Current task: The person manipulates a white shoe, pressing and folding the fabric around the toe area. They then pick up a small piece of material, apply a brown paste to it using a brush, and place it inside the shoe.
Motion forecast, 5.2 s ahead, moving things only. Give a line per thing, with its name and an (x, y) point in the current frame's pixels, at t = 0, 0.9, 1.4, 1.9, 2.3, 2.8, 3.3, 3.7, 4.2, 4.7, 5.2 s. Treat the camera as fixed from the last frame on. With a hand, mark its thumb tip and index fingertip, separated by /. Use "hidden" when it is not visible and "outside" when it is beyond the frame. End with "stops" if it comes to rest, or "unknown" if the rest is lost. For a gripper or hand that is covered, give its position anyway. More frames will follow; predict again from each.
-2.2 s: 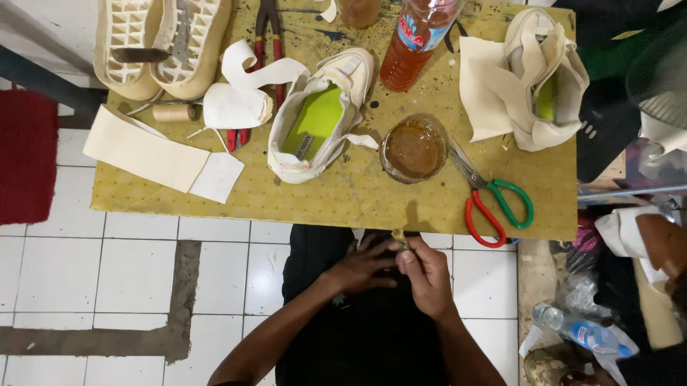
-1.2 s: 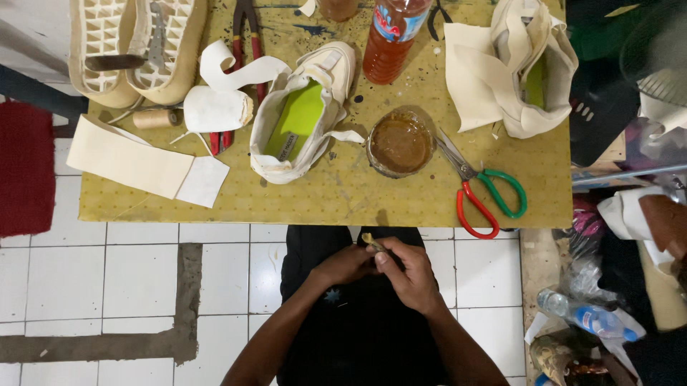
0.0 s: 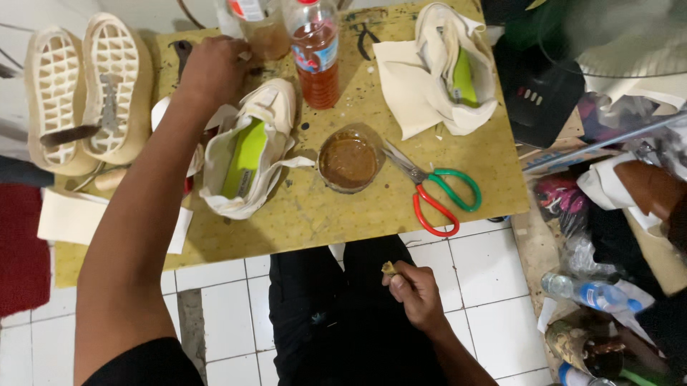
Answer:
small glue brush: (392, 271) (385, 255) (379, 249) (360, 257) (362, 264) (356, 269) (364, 279) (368, 289) (363, 284) (360, 266) (352, 265)
small cream material scrap: (245, 56) (296, 150) (342, 236) (344, 244) (347, 255) (336, 256) (338, 274) (339, 283) (330, 284) (330, 267) (330, 270)
left hand: (243, 62)/(247, 48) (223, 55)/(214, 63) (332, 244)/(334, 240) (346, 258)/(343, 251) (350, 263)/(355, 255) (343, 264)/(345, 256) (343, 282)/(342, 273) (345, 290)/(335, 299) (337, 292)/(334, 309) (336, 276)/(344, 291) (336, 279)/(345, 293)
right hand: (395, 274)/(386, 287) (393, 268)/(375, 272) (387, 257)/(363, 248) (362, 265)/(356, 249) (360, 274)/(356, 259) (354, 278)/(352, 270) (366, 286)/(363, 278) (370, 293)/(367, 280) (371, 279)/(369, 271) (365, 268)/(365, 258) (360, 277)/(345, 263)

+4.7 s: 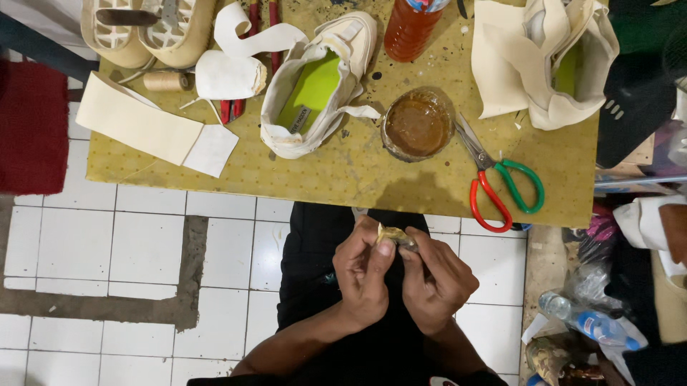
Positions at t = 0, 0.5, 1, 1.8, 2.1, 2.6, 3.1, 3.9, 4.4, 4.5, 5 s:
small glue brush: (404, 239) (392, 237) (409, 239) (406, 241) (409, 230) (423, 230) (407, 250) (406, 244) (428, 207) (416, 212) (405, 233)
small cream material scrap: (382, 233) (381, 236) (389, 231) (388, 233) (381, 229) (374, 229) (379, 234) (372, 232) (336, 247) (331, 236) (312, 235)
left hand: (385, 243)/(386, 260) (384, 246)/(388, 263) (384, 237)/(390, 251) (394, 231)/(399, 239) (372, 231)/(380, 236) (387, 231)/(387, 216) (389, 245)/(383, 231) (373, 230)/(373, 241) (337, 246)/(356, 228) (333, 236)/(341, 205) (310, 239)/(315, 233)
right hand: (409, 242)/(410, 233) (399, 251)/(385, 233) (422, 244)/(409, 263) (409, 252)/(401, 242) (435, 235)/(415, 253) (417, 242)/(423, 227) (399, 258)/(406, 243) (395, 241)/(404, 232) (431, 220)/(416, 211) (420, 225)/(401, 219) (414, 231)/(390, 235)

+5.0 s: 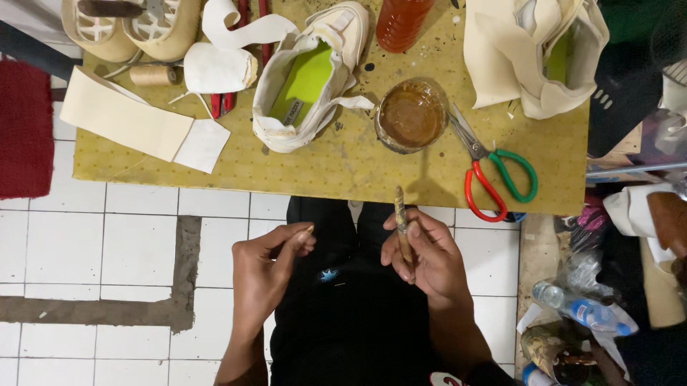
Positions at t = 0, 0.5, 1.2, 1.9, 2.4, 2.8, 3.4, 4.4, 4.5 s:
small glue brush: (403, 225) (394, 229) (371, 229) (362, 249) (377, 247) (372, 239) (372, 247) stops
left hand: (307, 233)/(312, 227) (282, 232)/(283, 223) (299, 230)/(285, 210) (360, 248)/(363, 228) (375, 260)/(383, 233) (374, 256)/(373, 229) (375, 257)/(379, 232) (366, 257)/(378, 250) (364, 253)/(377, 247)
right hand: (412, 223)/(387, 227) (404, 229)/(380, 229) (382, 237)/(363, 234) (365, 249)/(357, 250) (385, 241)/(392, 237) (387, 225)/(385, 220) (384, 242)/(380, 226) (379, 249)/(382, 246) (382, 248)/(384, 243)

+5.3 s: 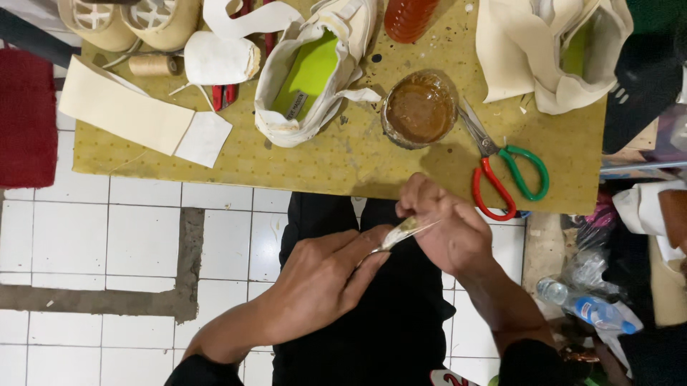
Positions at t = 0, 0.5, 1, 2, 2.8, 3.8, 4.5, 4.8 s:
small glue brush: (393, 237) (379, 244) (379, 242) (370, 264) (383, 237) (384, 229) stops
left hand: (378, 253)/(387, 224) (369, 261)/(388, 242) (369, 256)/(382, 273) (357, 249)/(389, 272) (385, 249)/(394, 275) (387, 241)/(390, 255) (383, 242)/(385, 264) (381, 243)/(380, 272)
right hand: (451, 202)/(443, 214) (378, 243)/(394, 224) (383, 233)/(384, 231) (386, 239)/(381, 209) (390, 207)/(381, 227) (386, 199)/(384, 217) (398, 198)/(388, 216) (388, 213)/(385, 219)

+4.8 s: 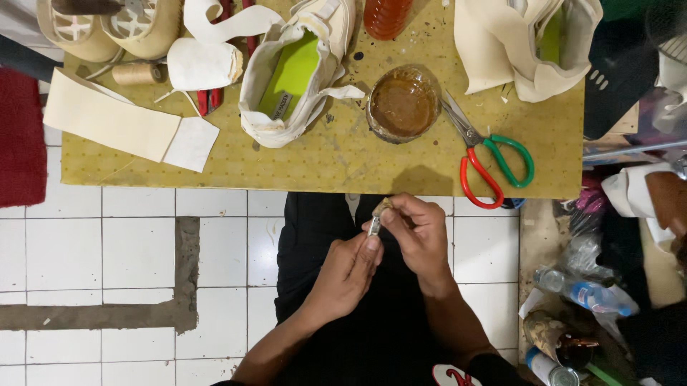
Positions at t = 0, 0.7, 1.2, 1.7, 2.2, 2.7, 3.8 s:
small glue brush: (375, 225) (378, 236) (390, 242) (361, 227) (362, 235) (358, 245) (362, 259)
left hand: (376, 240)/(376, 268) (381, 247)/(390, 265) (395, 255)/(390, 266) (373, 235)/(371, 229) (375, 240)/(375, 235) (342, 245)/(365, 263) (354, 253)/(353, 225)
right hand: (381, 210)/(379, 216) (380, 222)/(384, 215) (399, 187)/(394, 224) (392, 201)/(386, 209) (376, 207)/(381, 217) (396, 224)/(388, 216) (379, 264)/(366, 251)

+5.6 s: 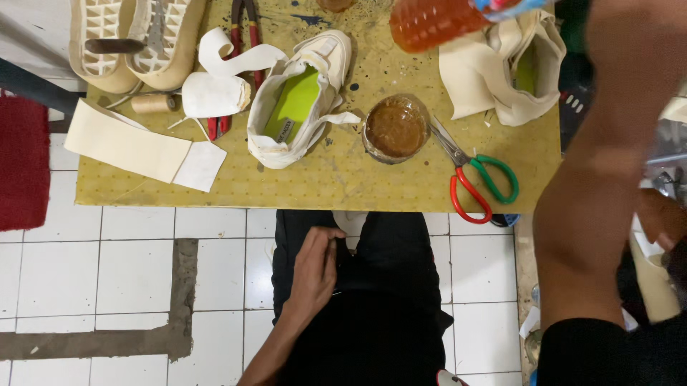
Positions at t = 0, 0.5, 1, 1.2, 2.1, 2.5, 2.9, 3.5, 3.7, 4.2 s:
small glue brush: hidden (403, 212) (400, 184) (422, 171) (445, 72) (442, 75) (440, 80) (436, 82) stops
plastic bottle of amber liquid: (462, 16) (379, 232) (361, 222) (351, 213) (350, 164) (347, 163) (345, 161) (344, 157) stops
red bottle cap: hidden (404, 192) (390, 173) (389, 162) (421, 70) (418, 75) (414, 80) (411, 85) stops
left hand: (331, 243)/(344, 237) (414, 268)/(359, 178) (388, 243)/(376, 187) (378, 232)/(376, 174) (361, 187)/(359, 131) (352, 189)/(354, 132) (345, 189)/(349, 135) (344, 184)/(347, 134) stops
right hand: outside/(612, 16) (377, 186)/(400, 186) (370, 173)/(385, 175) (383, 168)/(371, 160) (415, 83)/(414, 59) (412, 90)/(410, 65) (409, 94)/(406, 70) (406, 99)/(402, 76) stops

